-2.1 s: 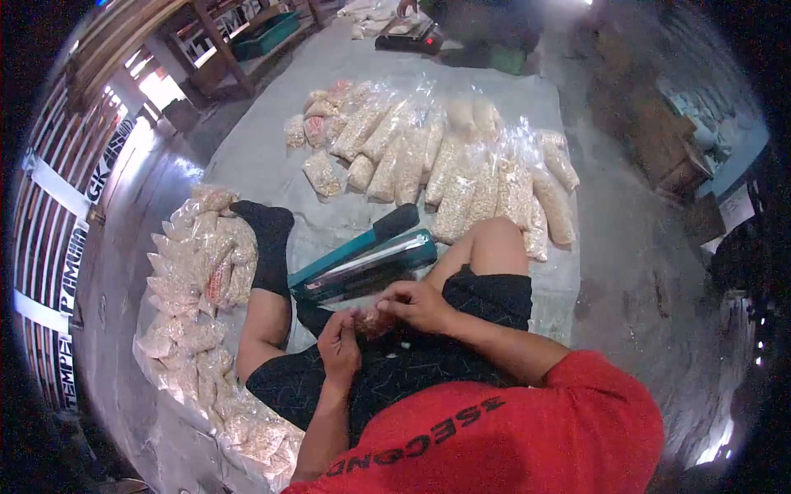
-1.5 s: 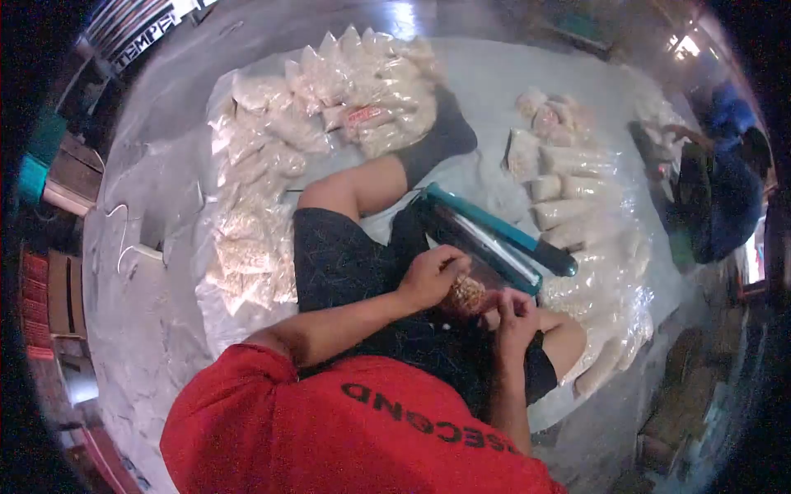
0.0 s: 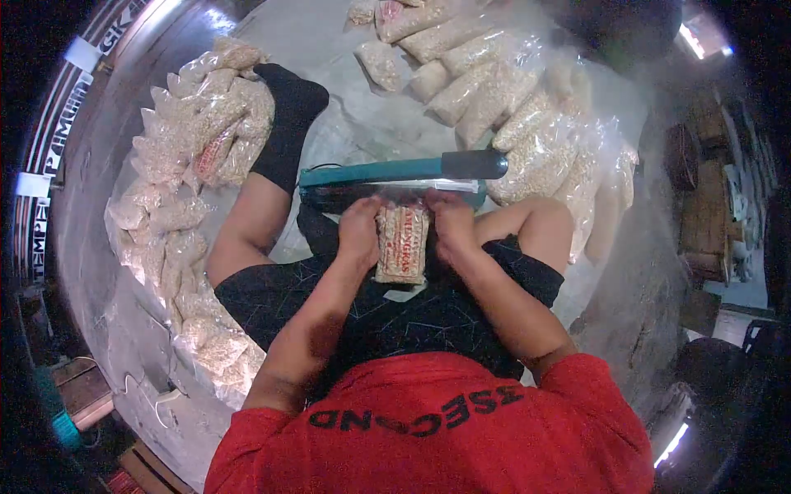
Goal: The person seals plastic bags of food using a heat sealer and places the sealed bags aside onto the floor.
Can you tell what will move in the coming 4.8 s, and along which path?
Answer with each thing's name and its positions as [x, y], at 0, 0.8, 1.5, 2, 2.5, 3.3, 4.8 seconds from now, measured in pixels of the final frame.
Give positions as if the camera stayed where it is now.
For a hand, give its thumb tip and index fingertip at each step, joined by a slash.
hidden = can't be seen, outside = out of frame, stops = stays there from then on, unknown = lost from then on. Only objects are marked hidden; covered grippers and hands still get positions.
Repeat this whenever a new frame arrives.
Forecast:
teal heat sealer: [398, 180] [398, 180] [398, 180] [398, 180] [398, 180] [376, 185] [382, 186]
right hand: [428, 198]/[423, 192] [432, 194]/[428, 197] [430, 191]/[427, 195] [431, 192]/[427, 194] [436, 199]/[436, 201] [432, 183]/[442, 156] [456, 190]/[444, 156]

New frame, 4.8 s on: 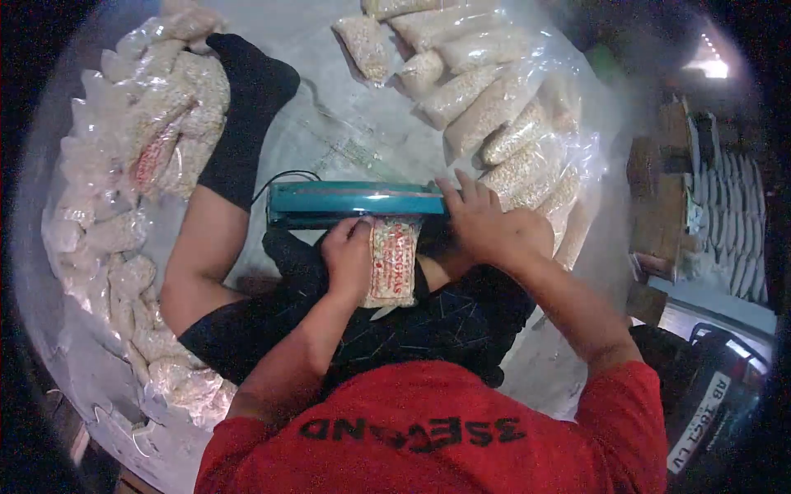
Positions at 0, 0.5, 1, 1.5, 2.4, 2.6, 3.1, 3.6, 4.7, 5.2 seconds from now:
teal heat sealer: [368, 204] [386, 202] stops
small red-printed bag of soybeans: [391, 262] [385, 251] [417, 287] [352, 303] [201, 206] [126, 90] [198, 58] stops
small red-printed bag of soybeans: [363, 47] [363, 47] [363, 47] [363, 47] [363, 47] [363, 47] [358, 40] [543, 74] [406, 316] [409, 314]
left hand: [367, 222]/[373, 221] [368, 217]/[372, 221] [406, 296]/[407, 292] [322, 327]/[328, 300] [159, 244]/[137, 220] [100, 150]/[78, 155] [219, 114]/[217, 111] [250, 165]/[237, 144] [394, 321]/[392, 306] [385, 307]/[384, 294]
right hand: [454, 217]/[444, 177] [475, 269]/[511, 231] [418, 339]/[421, 289] [381, 344]/[376, 328] [450, 317]/[411, 273] [433, 111]/[425, 92] [380, 56]/[393, 53] [588, 5]/[600, 24] [434, 305]/[433, 291] [455, 288]/[452, 278]

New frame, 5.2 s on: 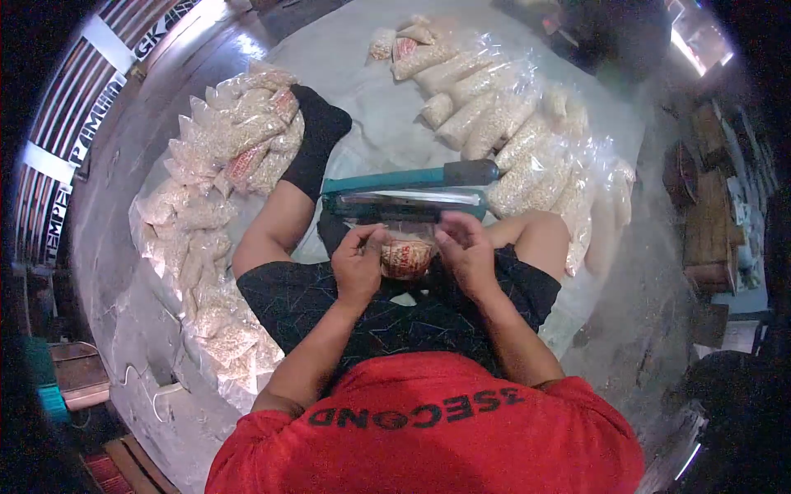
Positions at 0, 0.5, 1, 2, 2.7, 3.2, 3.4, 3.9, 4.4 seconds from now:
small red-printed bag of soybeans: [405, 256] [404, 253] [405, 247] [408, 238] [407, 236] [405, 237] [402, 232] [389, 207] [389, 205]
left hand: [379, 232]/[382, 227] [377, 222]/[381, 224] [384, 219]/[391, 220] [390, 198]/[394, 204] [390, 203]/[396, 206] stops
right hand: [439, 230]/[438, 223] [440, 226]/[434, 224] [442, 220]/[431, 223] [437, 205]/[437, 212] [442, 180]/[447, 179] [440, 177]/[448, 179] [436, 185]/[446, 172] [435, 213]/[439, 166] [451, 208]/[439, 165]

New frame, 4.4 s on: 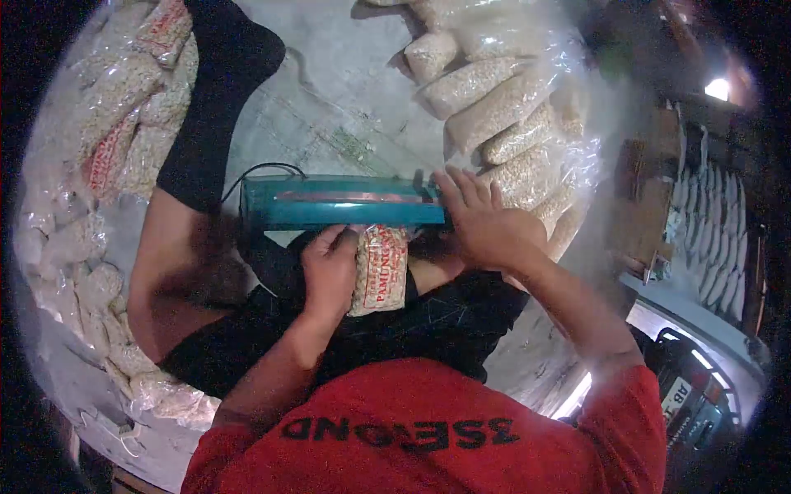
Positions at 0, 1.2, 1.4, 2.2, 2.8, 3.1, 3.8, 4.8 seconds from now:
teal heat sealer: [356, 204] [382, 206] stops
small red-printed bag of soybeans: [379, 268] [383, 269] [419, 311] [437, 352] [395, 342] [253, 301] [116, 41] [116, 41]
small red-printed bag of soybeans: outside outside outside outside outside outside outside [580, 337]
left hand: [354, 230]/[362, 227] [373, 238]/[376, 242] [417, 308]/[414, 300] [453, 447]/[409, 380] [428, 377]/[443, 354] [236, 347]/[204, 320] [198, 115]/[182, 110] [399, 391]/[324, 301]
right hand: [443, 236]/[438, 172] [461, 319]/[519, 295] [415, 336]/[440, 286] [465, 314]/[400, 321] [452, 310]/[389, 332] [432, 357]/[352, 360] outside [698, 312]/[686, 295]

